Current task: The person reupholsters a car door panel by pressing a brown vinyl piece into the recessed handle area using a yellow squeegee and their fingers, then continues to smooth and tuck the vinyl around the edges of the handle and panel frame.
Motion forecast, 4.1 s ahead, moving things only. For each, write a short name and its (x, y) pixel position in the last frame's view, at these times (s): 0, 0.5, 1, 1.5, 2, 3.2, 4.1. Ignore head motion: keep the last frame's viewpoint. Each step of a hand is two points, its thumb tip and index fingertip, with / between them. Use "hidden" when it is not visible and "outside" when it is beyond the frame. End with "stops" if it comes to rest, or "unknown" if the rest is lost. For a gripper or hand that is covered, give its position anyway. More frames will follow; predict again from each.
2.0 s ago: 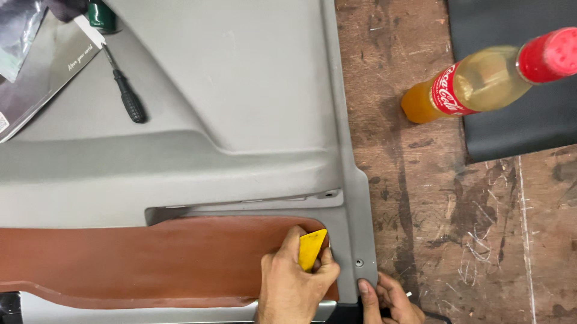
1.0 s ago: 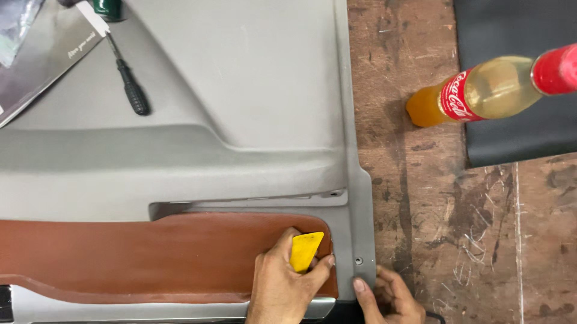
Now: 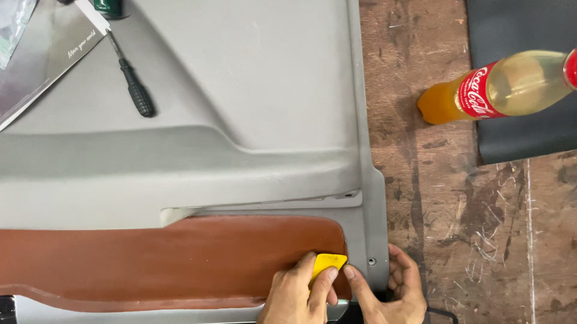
yellow plastic squeegee: (327, 266) (334, 269) (342, 267) (334, 263) (333, 259) (338, 258) (319, 281)
left hand: (331, 270)/(331, 266) (336, 275)/(323, 258) (341, 277)/(324, 257) (337, 270)/(323, 249) (336, 264)/(327, 248) (338, 267)/(330, 259) (320, 284)/(304, 265)
right hand: (352, 267)/(387, 247) (351, 268)/(387, 249) (353, 275)/(386, 253) (351, 274)/(386, 254) (355, 274)/(388, 253) (358, 278)/(390, 261) (355, 280)/(385, 259)

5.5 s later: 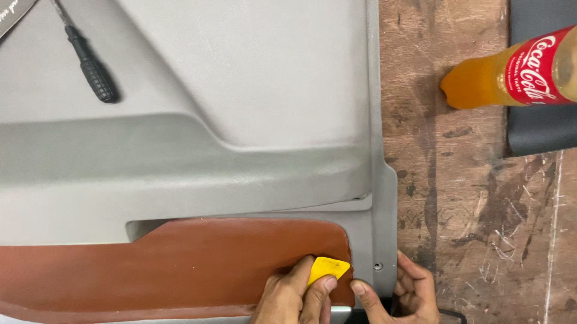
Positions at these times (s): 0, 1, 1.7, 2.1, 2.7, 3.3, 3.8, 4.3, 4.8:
yellow plastic squeegee: (327, 271) (333, 274) (331, 286) (333, 281) (320, 292) (336, 269) (343, 260) (335, 273) outside
left hand: (327, 276)/(326, 273) (336, 280)/(330, 264) (332, 292)/(314, 272) (337, 287)/(322, 269) (324, 295)/(310, 278) (339, 278)/(323, 260) (346, 271)/(328, 252) (331, 291)/(329, 272) outside
right hand: (362, 277)/(395, 256) (364, 283)/(398, 264) (363, 283)/(396, 263) (360, 284)/(395, 263) (364, 284)/(399, 263) (367, 283)/(403, 264) (369, 284)/(405, 266) (374, 276)/(409, 260) (326, 275)/(320, 256)

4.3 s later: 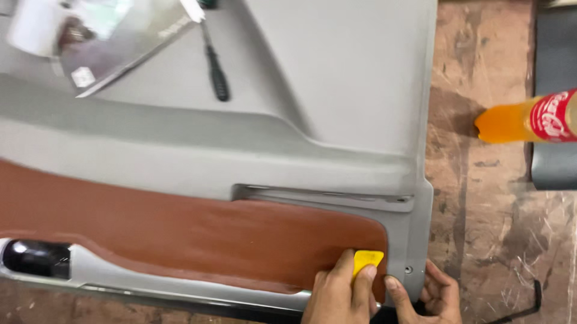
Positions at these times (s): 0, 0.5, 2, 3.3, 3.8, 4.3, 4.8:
yellow plastic squeegee: (366, 261) (307, 321) (326, 236) (294, 236) (266, 245) (278, 242) (290, 227)
left hand: (364, 274)/(359, 262) outside/(299, 308) (284, 292)/(267, 256) (288, 289)/(259, 259) (282, 284)/(253, 258) (285, 285)/(255, 257) (263, 276)/(241, 255)
right hand: (396, 277)/(429, 265) (344, 281)/(339, 263) (337, 249)/(338, 234) (297, 246)/(300, 229) (275, 234)/(282, 232) (281, 243)/(288, 238) (304, 236)/(287, 215)

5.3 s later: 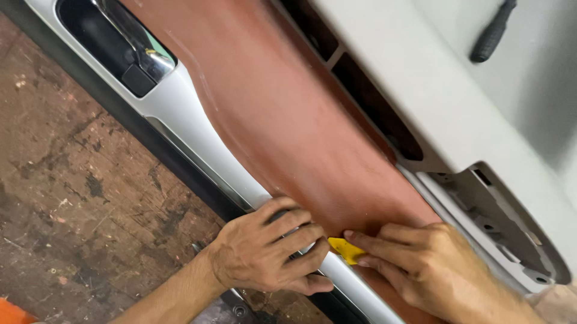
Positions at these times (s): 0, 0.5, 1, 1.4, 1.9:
yellow plastic squeegee: (347, 250) (345, 250) (341, 257) (336, 255) (380, 265)
right hand: (368, 268)/(355, 242) (357, 259)/(350, 241) (356, 271)/(350, 251) (348, 262)/(343, 249) (376, 274)/(373, 257)

